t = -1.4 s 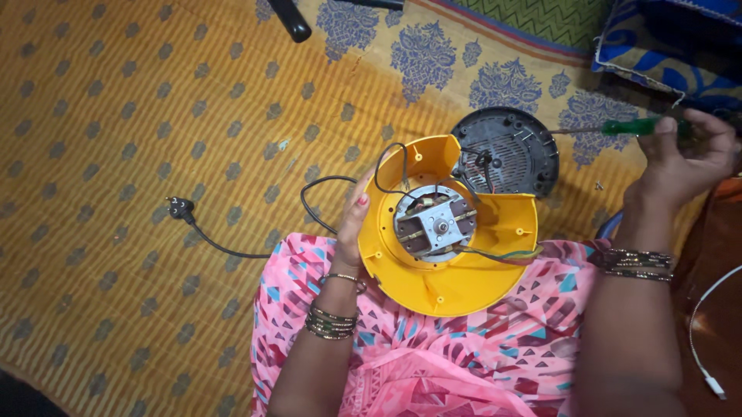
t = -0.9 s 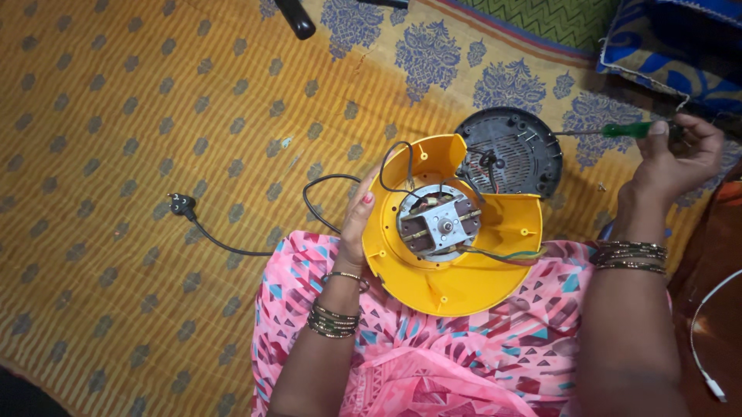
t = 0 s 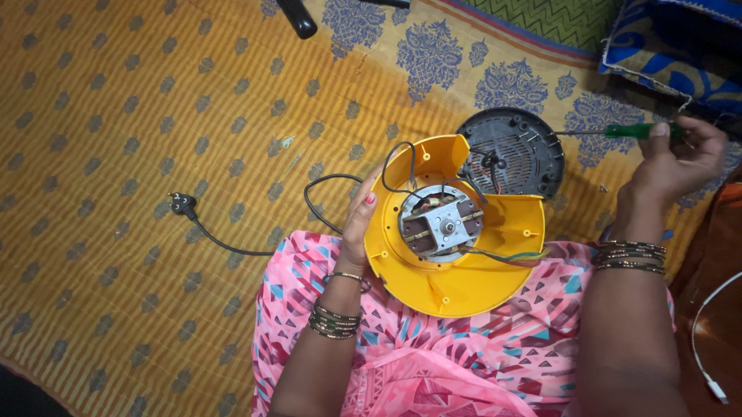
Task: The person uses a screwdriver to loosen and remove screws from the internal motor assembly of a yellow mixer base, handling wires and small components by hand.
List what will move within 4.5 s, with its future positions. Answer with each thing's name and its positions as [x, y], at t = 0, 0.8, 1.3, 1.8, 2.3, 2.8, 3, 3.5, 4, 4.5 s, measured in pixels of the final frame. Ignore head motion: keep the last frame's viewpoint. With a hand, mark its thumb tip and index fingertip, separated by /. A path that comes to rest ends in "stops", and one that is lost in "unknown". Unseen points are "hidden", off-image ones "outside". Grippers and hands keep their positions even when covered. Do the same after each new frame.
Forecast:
large green-handled screwdriver: [621, 131] [620, 129] [622, 128] [617, 129] [611, 129] [603, 131] [601, 131] [573, 134] [550, 140] [663, 107]
right hand: [659, 122]/[685, 115] [651, 128]/[680, 116] [653, 129]/[682, 116] [647, 130]/[672, 117] [637, 130]/[658, 120] [627, 128]/[650, 115] [624, 128]/[645, 114] [574, 135]/[574, 129] [544, 149]/[547, 129] [648, 120]/[669, 109]

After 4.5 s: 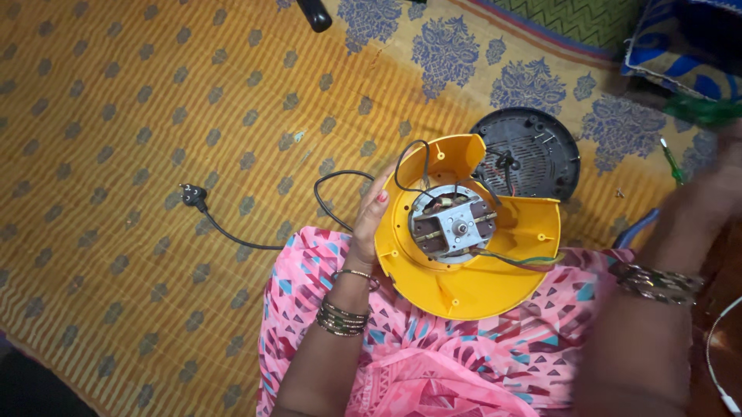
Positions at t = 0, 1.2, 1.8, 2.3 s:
large green-handled screwdriver: [690, 110] [666, 129] [555, 176] [568, 207]
right hand: [672, 123]/[696, 112] outside/[741, 128] [599, 167]/[611, 159] [456, 262]/[451, 212]

